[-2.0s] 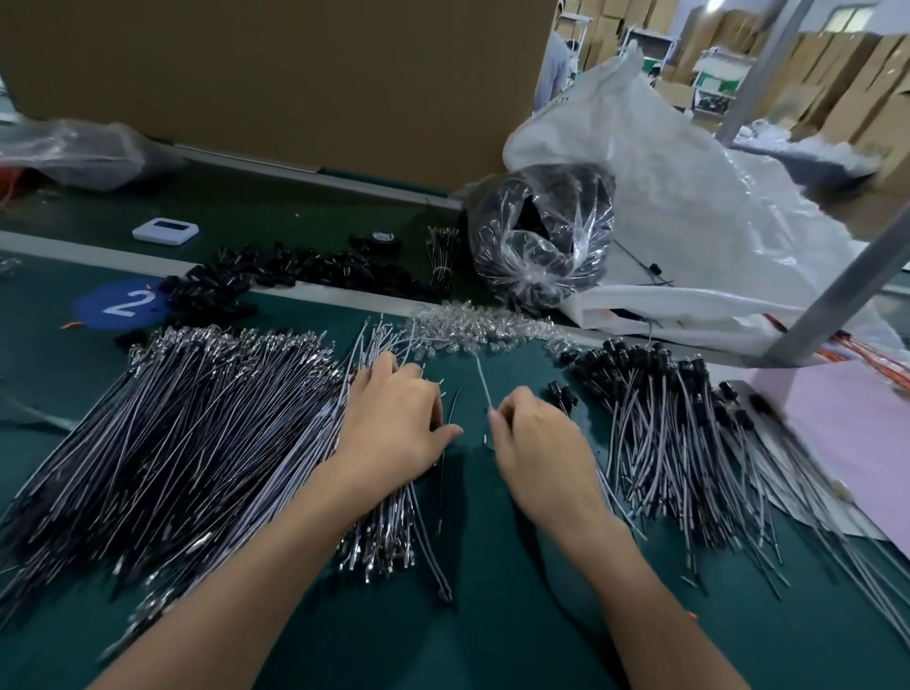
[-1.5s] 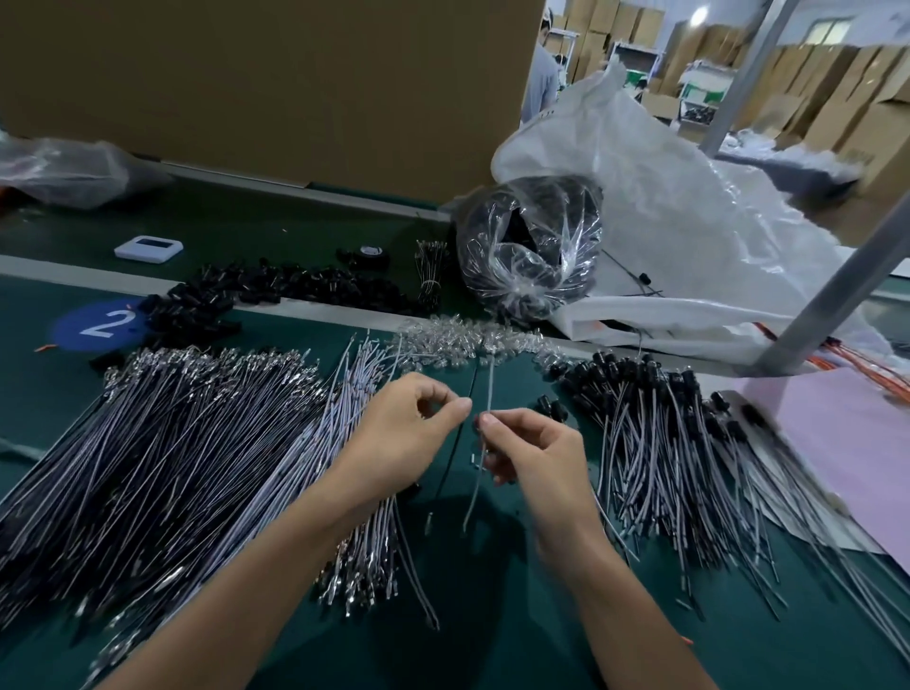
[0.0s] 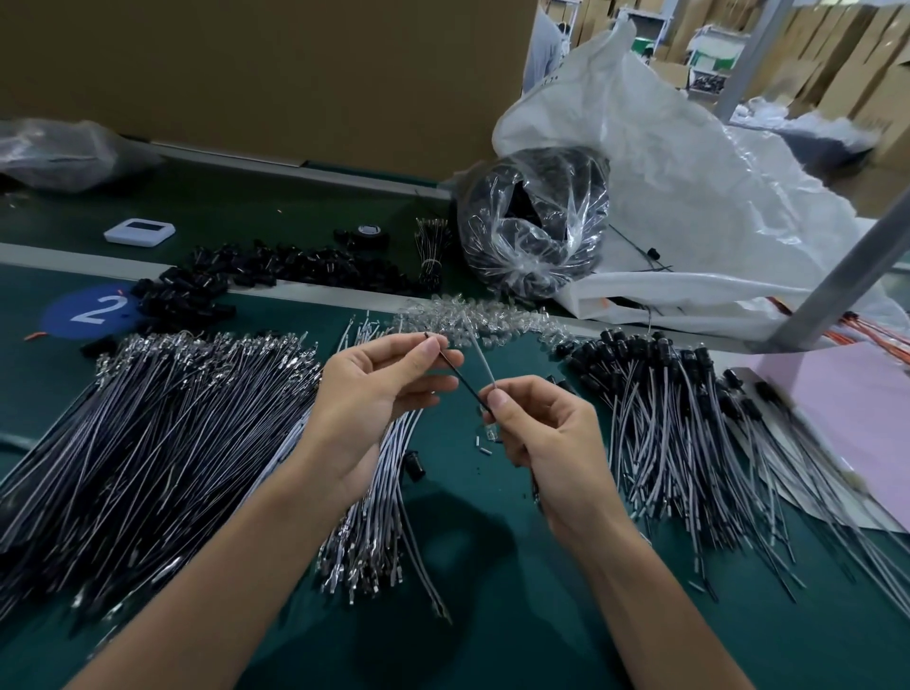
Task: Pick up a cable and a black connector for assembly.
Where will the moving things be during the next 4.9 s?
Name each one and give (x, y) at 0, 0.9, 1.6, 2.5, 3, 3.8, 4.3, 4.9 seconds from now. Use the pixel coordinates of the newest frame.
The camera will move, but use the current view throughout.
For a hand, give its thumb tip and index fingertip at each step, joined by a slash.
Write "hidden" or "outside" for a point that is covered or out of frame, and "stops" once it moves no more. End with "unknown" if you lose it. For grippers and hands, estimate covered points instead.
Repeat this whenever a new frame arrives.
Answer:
gray cable: (498, 391) (531, 379) (593, 387) (635, 374) (561, 380) (495, 390) (505, 382) (516, 380)
black cable: (481, 403) (481, 375) (497, 357) (518, 366) (489, 401) (488, 394) (498, 389) (501, 391)
left hand: (437, 345)/(448, 342) (403, 337)/(408, 323) (404, 338)/(408, 318) (437, 372)/(438, 346) (473, 393)/(456, 352) (485, 396)/(490, 388) (488, 387)/(493, 394) (495, 402)/(511, 402)
right hand: (487, 394)/(479, 399) (525, 381)/(510, 376) (589, 362)/(583, 352) (639, 354)/(635, 343) (547, 373)/(541, 372) (488, 400)/(483, 399) (498, 389)/(498, 394) (507, 390)/(504, 394)

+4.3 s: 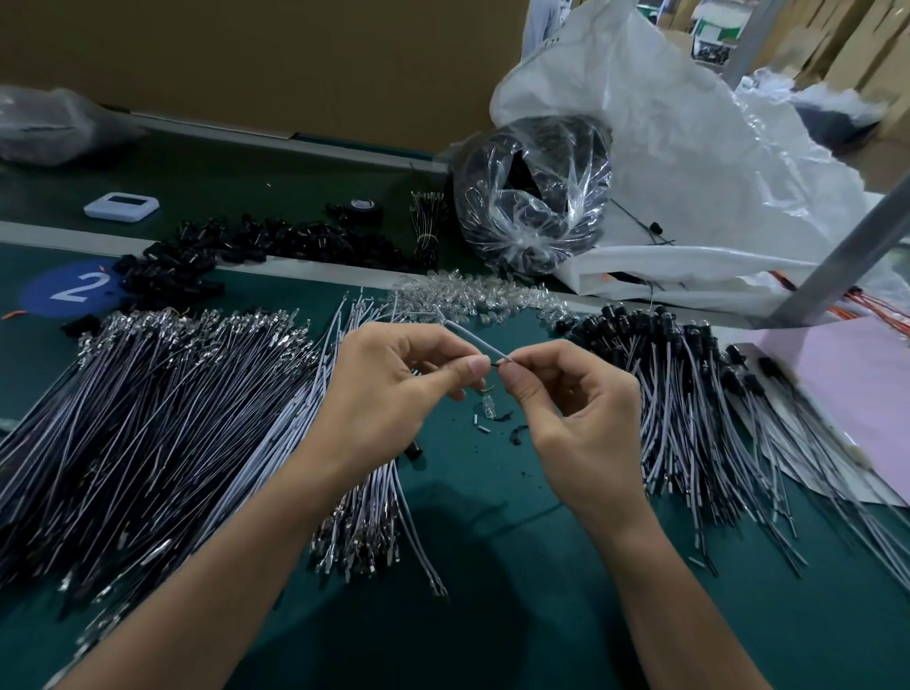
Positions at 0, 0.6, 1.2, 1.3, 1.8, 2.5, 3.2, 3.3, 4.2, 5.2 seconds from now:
gray cable: (505, 357) (517, 354) (511, 358) (506, 362) (496, 362) (513, 355) (510, 359) (512, 356) (544, 359) (539, 364)
black cable: (498, 363) (501, 364) (496, 370) (493, 372) (489, 365) (500, 361) (497, 369) (498, 362) (532, 365) (524, 369)
black connector: (414, 451) (414, 451) (414, 451) (414, 451) (414, 451) (414, 451) (414, 451) (414, 451) (442, 410) (465, 358)
left hand: (487, 362)/(492, 369) (495, 377)/(511, 377) (482, 380)/(497, 376) (476, 380)/(494, 376) (480, 365)/(491, 360) (495, 366)/(495, 358) (478, 365)/(481, 374) (476, 361)/(482, 364) (440, 415)/(453, 401) (466, 373)/(468, 350)
right hand: (497, 365)/(498, 369) (507, 365)/(504, 368) (500, 369)/(500, 374) (497, 371)/(497, 376) (498, 369)/(493, 369) (506, 363)/(503, 368) (502, 370)/(499, 371) (507, 369)/(503, 364) (541, 368)/(536, 365) (533, 369)/(530, 369)

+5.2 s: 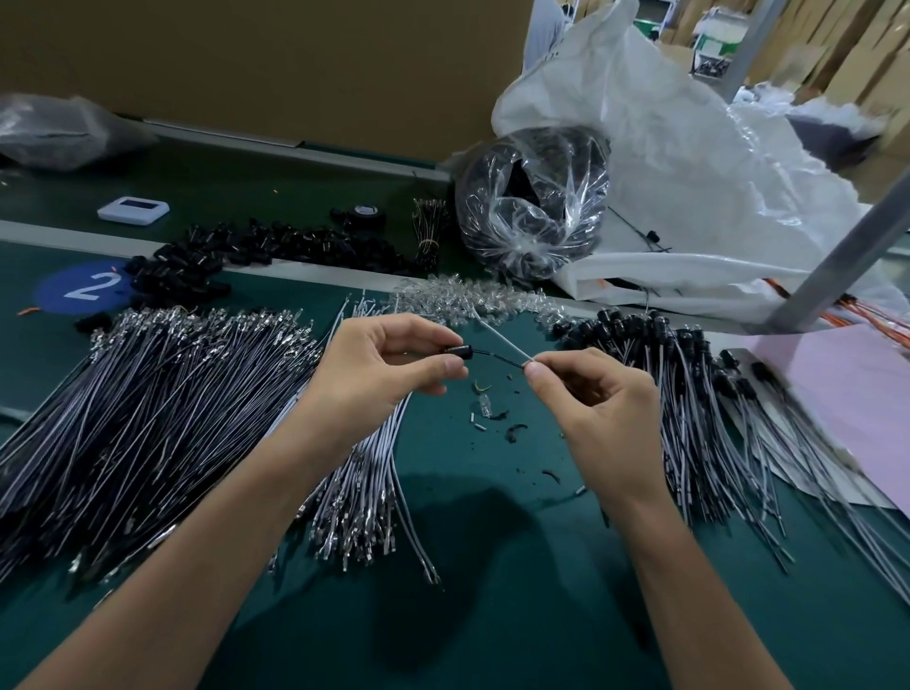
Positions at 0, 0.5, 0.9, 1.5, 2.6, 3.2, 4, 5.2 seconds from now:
gray cable: (532, 361) (514, 372) (503, 373) (513, 366) (516, 362) (498, 366) (508, 367) (499, 375)
black cable: (518, 366) (501, 380) (499, 381) (508, 380) (499, 383) (502, 383) (483, 357) (487, 366)
black connector: (459, 351) (465, 365) (478, 375) (487, 373) (480, 378) (488, 375) (433, 322) (460, 338)
left hand: (461, 369)/(464, 347) (471, 383)/(472, 351) (485, 395)/(488, 361) (494, 395)/(488, 362) (481, 396)/(484, 363) (485, 375)/(479, 368) (415, 322)/(413, 309) (445, 341)/(441, 333)
right hand: (527, 366)/(523, 366) (510, 379)/(506, 384) (500, 383)/(496, 387) (508, 374)/(502, 380) (502, 372)/(511, 374) (484, 385)/(494, 368) (519, 375)/(514, 371) (505, 378)/(509, 380)

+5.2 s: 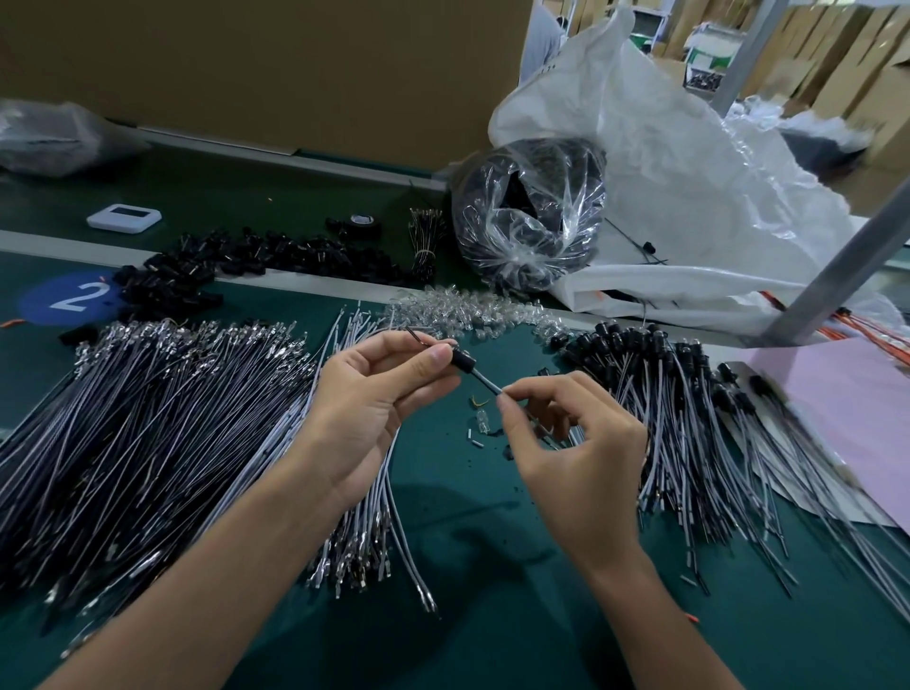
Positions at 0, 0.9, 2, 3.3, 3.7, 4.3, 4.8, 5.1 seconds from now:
gray cable: (499, 393) (504, 390) (511, 382) (523, 378) (524, 386) (517, 359) (499, 383) (504, 384)
black cable: (486, 384) (498, 390) (496, 389) (493, 410) (491, 408) (490, 386) stops
black connector: (461, 360) (479, 374) (480, 368) (470, 379) (470, 377) (459, 361) stops
left hand: (443, 359)/(440, 350) (464, 374)/(452, 368) (469, 369)/(446, 367) (462, 374)/(442, 369) (462, 372)/(443, 368) (442, 363)/(431, 358) stops
right hand: (505, 396)/(509, 398) (511, 391)/(514, 406) (518, 384)/(516, 397) (525, 380)/(526, 375) (537, 371)/(522, 396) (523, 377)/(514, 339) (507, 388)/(504, 384) (516, 387)/(511, 389)

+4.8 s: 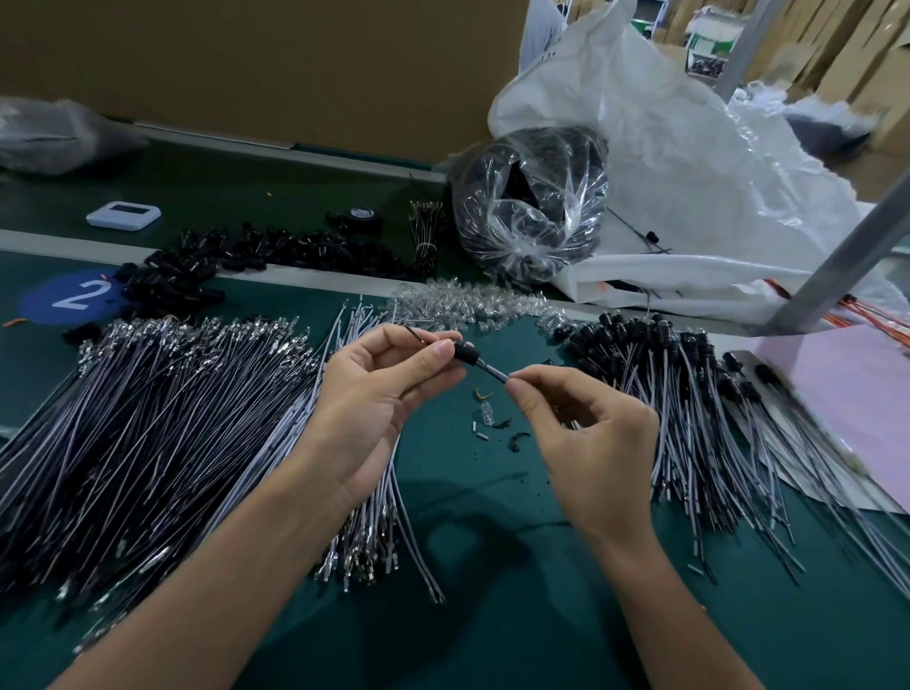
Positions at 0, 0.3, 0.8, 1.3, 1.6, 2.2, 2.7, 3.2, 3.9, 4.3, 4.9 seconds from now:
black cable: (492, 374) (491, 372) (498, 377) (505, 378) (505, 371) (512, 377) (505, 374) (511, 378) (504, 377) (502, 379) (509, 393)
black connector: (465, 353) (463, 351) (473, 357) (482, 360) (483, 358) (485, 363) (485, 364) (488, 365) (485, 367) (487, 369) (492, 375)
left hand: (446, 352)/(433, 351) (442, 353)/(429, 349) (453, 361)/(441, 355) (464, 363)/(450, 359) (463, 365)/(447, 357) (465, 366)/(448, 360) (468, 364)/(451, 358) (472, 366)/(461, 358) (483, 379)/(464, 364) (486, 385)/(461, 367) (494, 385)/(470, 366)

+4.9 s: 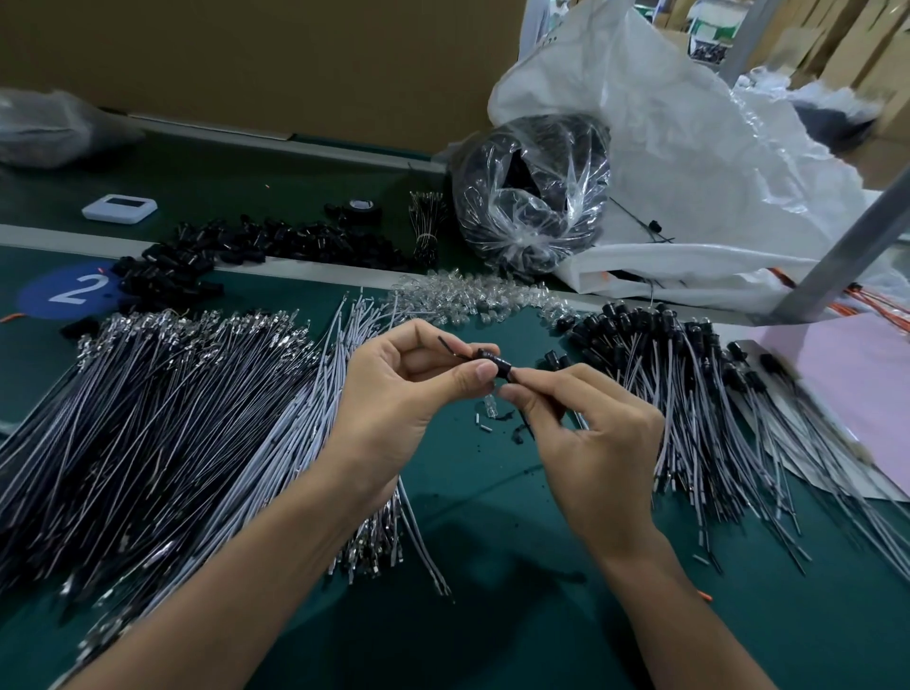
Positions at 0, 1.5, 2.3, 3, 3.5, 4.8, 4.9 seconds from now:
gray cable: (513, 374) (537, 358) (540, 360) (554, 366) (538, 361) (522, 369) (521, 371)
black cable: (513, 384) (469, 339) (438, 313) (487, 377) (520, 374) stops
black connector: (496, 366) (424, 320) (383, 296) (449, 338) (492, 355) (505, 361) (504, 362)
left hand: (498, 376)/(474, 357) (418, 326)/(405, 301) (373, 295)/(362, 277) (442, 332)/(434, 307) (486, 361)/(475, 338) (496, 367)/(483, 345) (496, 370)/(480, 346)
right hand: (512, 381)/(517, 370) (546, 365)/(540, 366) (537, 362)/(530, 390) (559, 350)/(572, 317) (545, 365)/(551, 365) (522, 373)/(524, 368) (527, 373)/(523, 367)

